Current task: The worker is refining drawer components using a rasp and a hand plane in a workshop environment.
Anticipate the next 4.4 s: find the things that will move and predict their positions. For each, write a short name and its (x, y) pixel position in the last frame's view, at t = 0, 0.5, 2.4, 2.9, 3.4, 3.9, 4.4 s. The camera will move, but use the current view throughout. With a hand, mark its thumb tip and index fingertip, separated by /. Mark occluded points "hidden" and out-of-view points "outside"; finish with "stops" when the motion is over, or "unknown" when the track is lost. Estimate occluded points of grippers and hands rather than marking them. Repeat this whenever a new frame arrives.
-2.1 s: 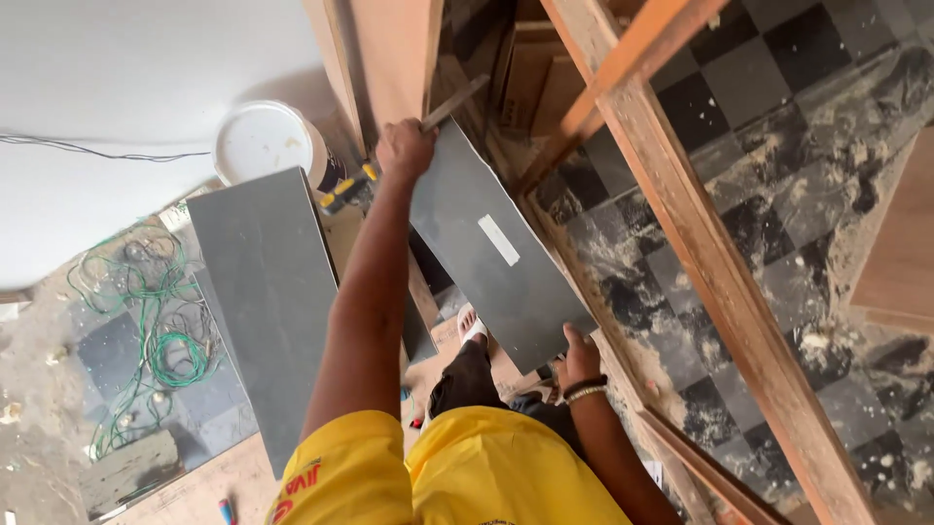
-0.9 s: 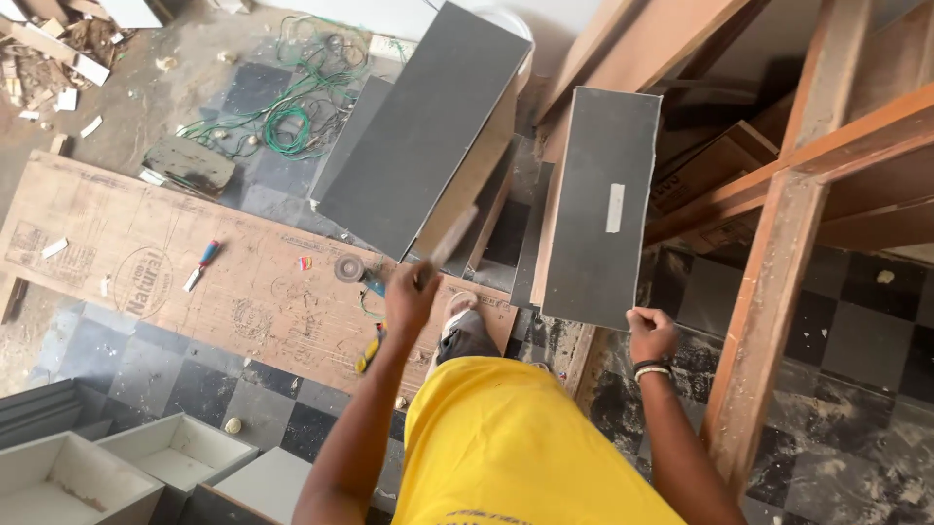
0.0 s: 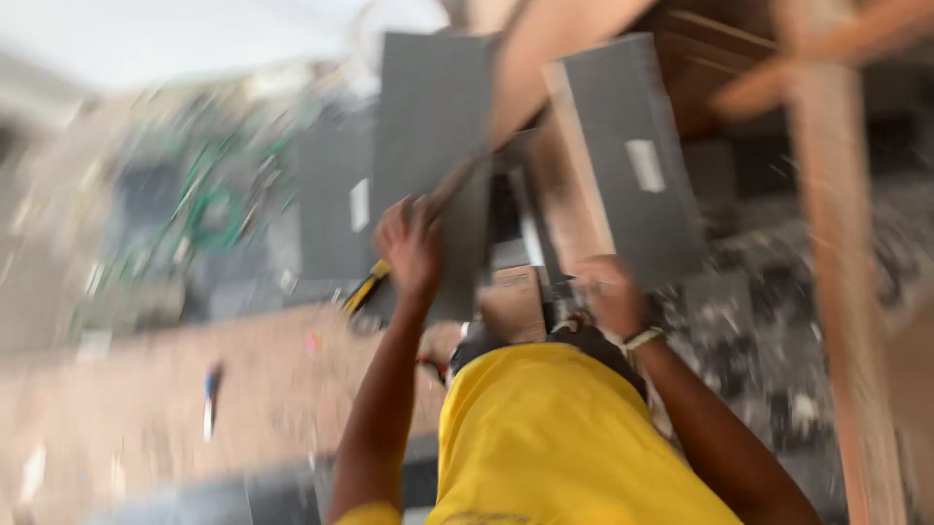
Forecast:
rasp with yellow and black handle: (413, 236) hidden hidden (395, 205) (395, 205) hidden hidden
left hand: (436, 234)/(425, 209) (570, 321)/(569, 295) unknown
right hand: (590, 276)/(589, 265) (657, 288)/(663, 282) (647, 254)/(656, 244) (650, 220)/(652, 203) (599, 250)/(588, 242) outside/(461, 519) outside

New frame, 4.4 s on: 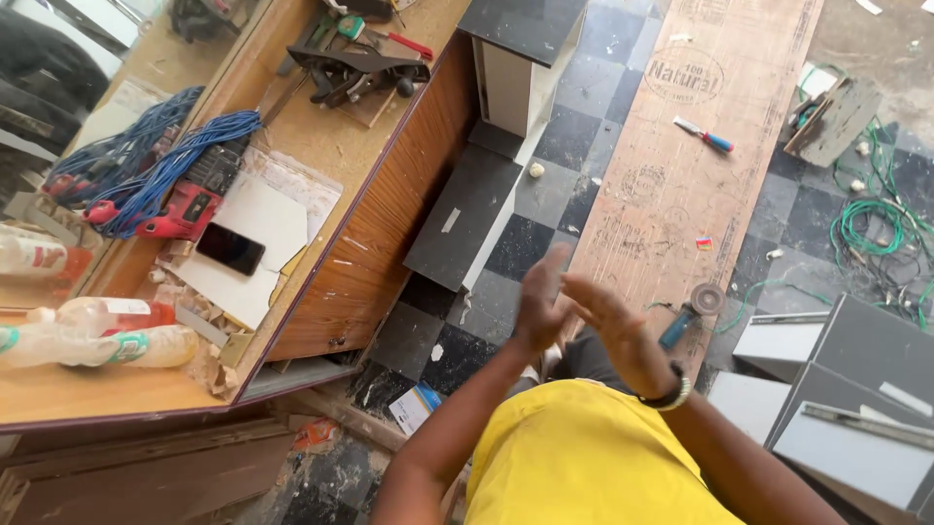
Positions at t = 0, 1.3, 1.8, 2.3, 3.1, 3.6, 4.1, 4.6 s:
white drawer with wide dark grey front and two tape labels: (520, 44) (527, 19) (535, 24) (544, 50) (531, 44) (521, 53) (519, 52) (631, 72)
left hand: (587, 318)/(576, 277) (554, 73)/(538, 68) (550, 20)/(531, 24) outside outside outside/(495, 2) outside outside
right hand: (663, 304)/(581, 293) (768, 254)/(763, 267) (685, 133)/(688, 147) outside (601, 8)/(606, 13) (587, 12)/(585, 37) (582, 8)/(592, 42) (712, 26)/(698, 37)

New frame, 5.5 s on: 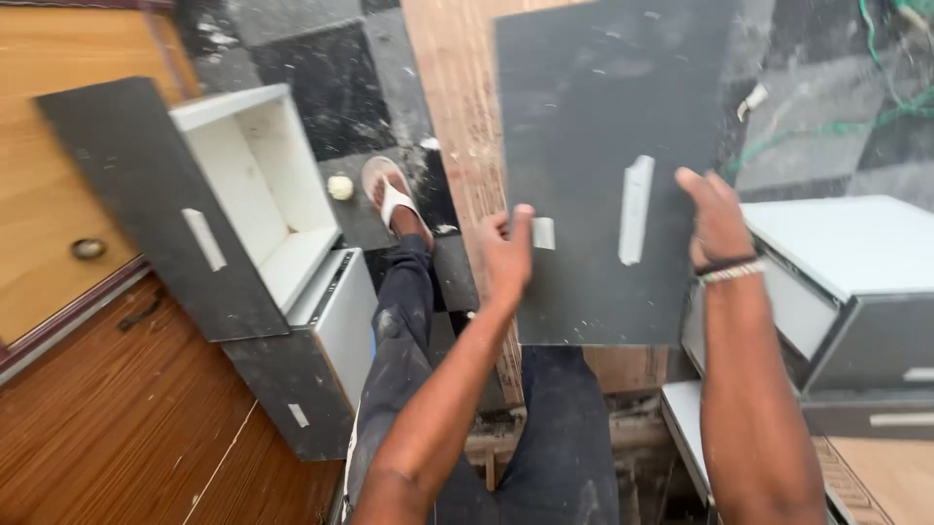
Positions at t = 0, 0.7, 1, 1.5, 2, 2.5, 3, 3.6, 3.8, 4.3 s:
white drawer with wide dark grey front and two tape labels: (610, 172) (543, 194) (510, 202) (483, 208) (466, 206) (564, 203) (617, 175) (552, 150) (530, 152) (527, 165)
left hand: (531, 217)/(519, 234) (469, 219)/(474, 235) (434, 219)/(443, 223) (407, 220)/(421, 234) (401, 219)/(411, 232) (472, 219)/(473, 238) (533, 182)/(519, 192) (460, 196)/(468, 198) (439, 193)/(452, 188) (445, 192)/(434, 183)
right hand: (689, 184)/(676, 180) (606, 233)/(631, 208) (556, 258)/(600, 203) (519, 256)/(541, 225) (589, 199)/(549, 185) (597, 219)/(606, 211) (624, 200)/(637, 191) (465, 205)/(478, 199) (448, 202)/(460, 203) (445, 193)/(451, 195)

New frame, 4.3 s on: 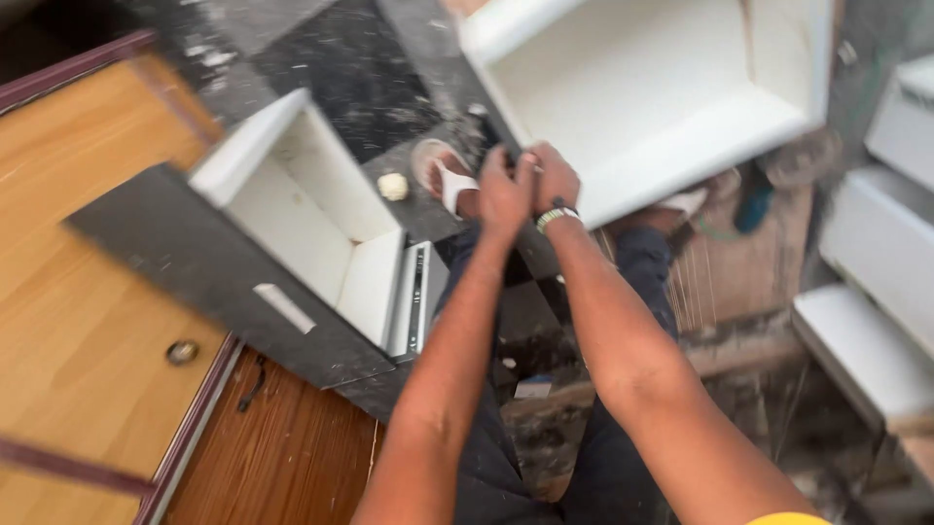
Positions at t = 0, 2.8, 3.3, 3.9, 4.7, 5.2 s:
white drawer with wide dark grey front and two tape labels: (635, 95) (622, 154) (621, 165) (633, 137) (653, 78) (678, 107)
small black and red hand plane: hidden hidden (629, 279) (641, 303) (729, 302) (750, 282)
left hand: (534, 162)/(513, 151) (538, 133)/(528, 115) (524, 149)/(523, 107) (519, 144)/(526, 101) (635, 168)/(633, 170) (683, 169)/(687, 158)

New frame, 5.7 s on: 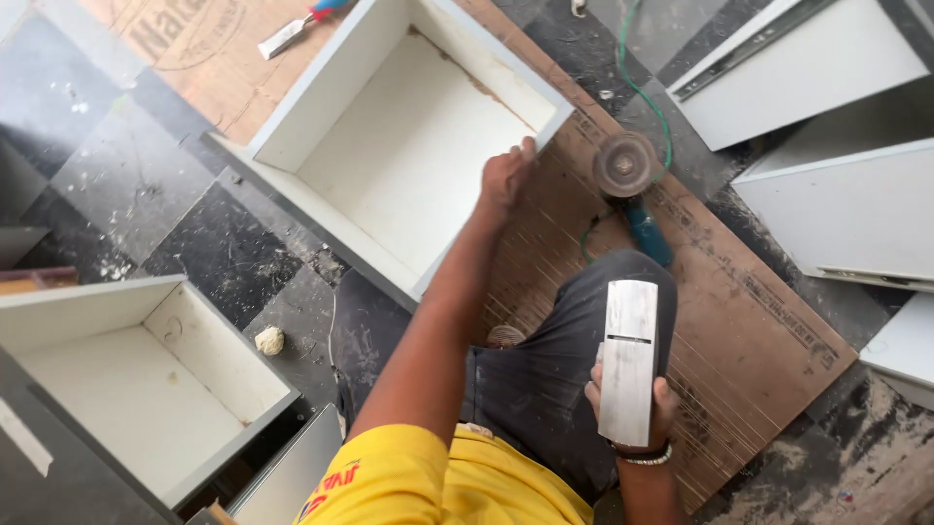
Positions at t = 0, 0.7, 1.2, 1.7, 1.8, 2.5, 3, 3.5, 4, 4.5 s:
white drawer with wide dark grey front and two tape labels: (397, 146) (354, 195) (390, 153) (389, 159) (388, 152) (384, 145) (379, 140) (392, 147) (377, 145) (401, 134)
small black and red hand plane: (628, 362) (499, 284) (412, 325) (393, 326) (395, 324) (256, 206) (226, 154) (415, 329) (279, 228) (265, 135)
left hand: (529, 163)/(531, 144) (371, 304)/(368, 305) (419, 288)/(460, 280) (420, 292)/(454, 274) (421, 290)/(453, 274) (414, 297)/(448, 288) (409, 293)/(448, 293) (416, 290)/(450, 288) (410, 299)/(440, 281) (422, 298)/(459, 296)
right hand: (669, 381)/(617, 347) (533, 291)/(496, 272) (417, 337)/(418, 312) (400, 357)/(394, 333) (403, 357)/(396, 335) (266, 232)/(262, 215) (206, 160)/(225, 145) (418, 358)/(414, 336) (288, 253)/(283, 237) (250, 121)/(268, 119)

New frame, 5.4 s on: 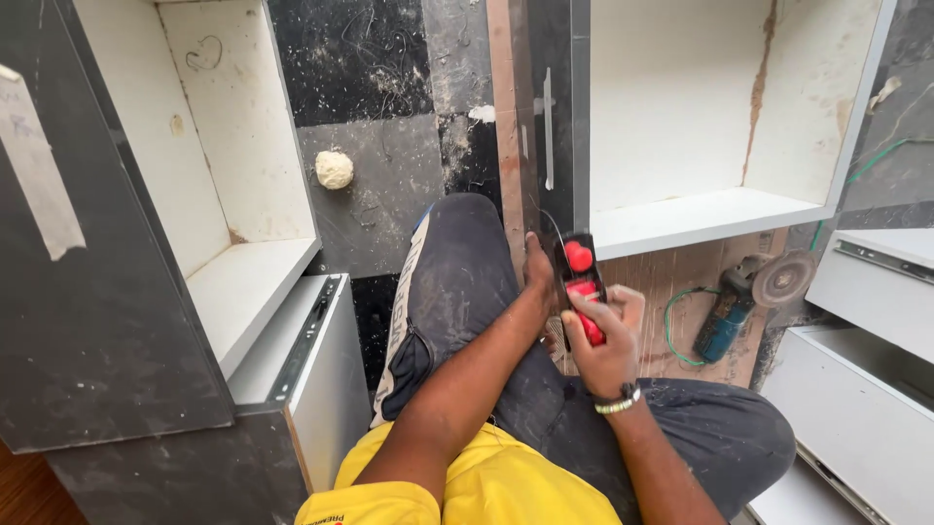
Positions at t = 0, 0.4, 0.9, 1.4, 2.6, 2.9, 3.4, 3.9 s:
white drawer with wide dark grey front and two tape labels: (693, 109) (694, 107) (710, 112) (692, 112) (721, 106) (698, 101) (687, 104) (697, 114)
small black and red hand plane: (582, 286) (571, 77) outside (588, 335) outside (588, 240) (581, 254) outside
left hand: (528, 234)/(561, 243) (527, 247)/(558, 254) (527, 243)/(550, 262) (530, 234)/(566, 245) (530, 243)/(550, 263) (531, 237)/(557, 250) (527, 237)/(568, 238) (525, 244)/(545, 260)
right hand: (568, 317)/(580, 296) (553, 121)/(565, 98) outside (575, 358)/(583, 335) outside (576, 262)/(593, 227) (567, 287)/(578, 263) outside

